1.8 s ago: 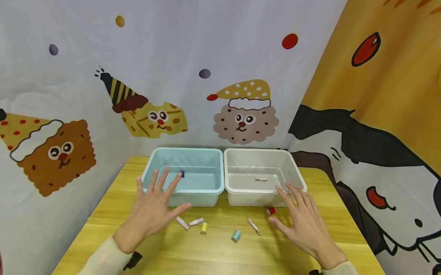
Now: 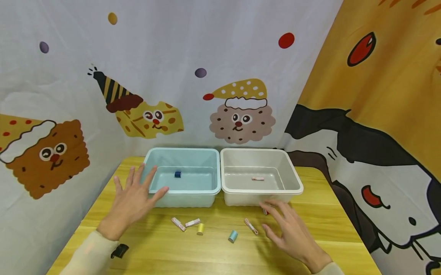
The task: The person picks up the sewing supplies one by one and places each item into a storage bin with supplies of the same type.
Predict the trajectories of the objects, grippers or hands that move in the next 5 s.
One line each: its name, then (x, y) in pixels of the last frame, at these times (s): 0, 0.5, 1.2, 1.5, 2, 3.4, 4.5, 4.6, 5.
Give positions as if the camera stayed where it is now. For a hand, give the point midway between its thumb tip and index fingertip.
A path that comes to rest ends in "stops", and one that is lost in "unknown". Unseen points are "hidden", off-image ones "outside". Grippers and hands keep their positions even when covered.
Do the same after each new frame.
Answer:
left hand: (163, 177) (159, 175) (157, 175) (157, 174) stops
right hand: (262, 216) (259, 218) (255, 221) (254, 223) (253, 225) (249, 225) stops

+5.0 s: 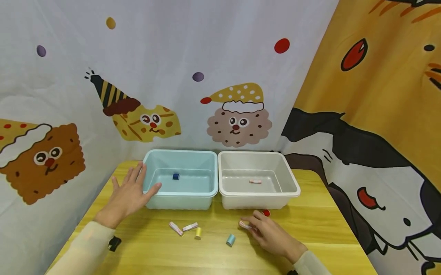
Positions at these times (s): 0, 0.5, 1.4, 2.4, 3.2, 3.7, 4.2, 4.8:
pink patterned clothespin: (247, 226) (247, 221) (248, 216) (254, 197) (258, 184) (258, 176) (259, 169) (261, 164)
right hand: (247, 227) (247, 223) (248, 218) (255, 200) (258, 186) (258, 179) (258, 171) (259, 166)

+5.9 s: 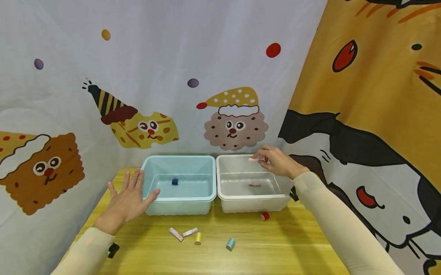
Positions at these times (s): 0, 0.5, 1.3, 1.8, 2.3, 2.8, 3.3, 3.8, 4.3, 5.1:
pink patterned clothespin: (256, 160) (254, 157) (249, 184) stops
right hand: (257, 162) (255, 159) (256, 157) (258, 157) (258, 157) (260, 162) (262, 170) (263, 177) (264, 184) (266, 198)

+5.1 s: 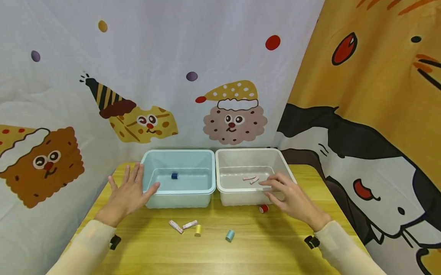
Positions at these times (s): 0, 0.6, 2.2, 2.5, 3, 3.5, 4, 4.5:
red thread spool: (263, 209) (263, 209) (263, 209) (264, 210) (267, 214) stops
right hand: (265, 191) (265, 201) (263, 213) (263, 215) stops

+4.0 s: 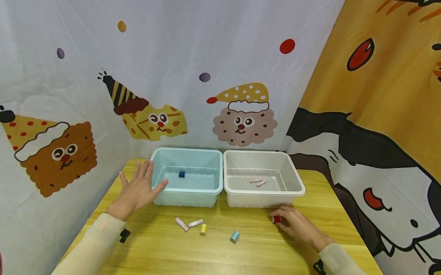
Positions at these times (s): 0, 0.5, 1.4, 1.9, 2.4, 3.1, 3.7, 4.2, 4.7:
red thread spool: (276, 219) (275, 219) (266, 216) (259, 213) (251, 210) (239, 200) (227, 190) (220, 182) (214, 174)
right hand: (274, 221) (272, 221) (264, 218) (257, 216) (250, 215) (238, 204) (225, 193) (217, 186) (212, 178)

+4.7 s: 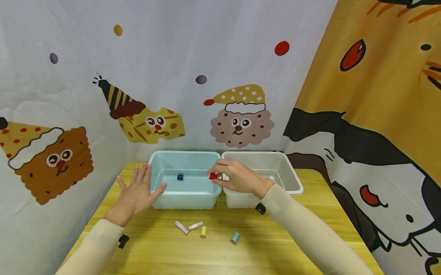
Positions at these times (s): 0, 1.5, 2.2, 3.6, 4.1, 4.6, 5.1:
red thread spool: (213, 176) (195, 157) (190, 153) (209, 186) stops
right hand: (211, 179) (192, 159) (188, 155) (193, 153) (198, 160) (202, 170) (206, 183)

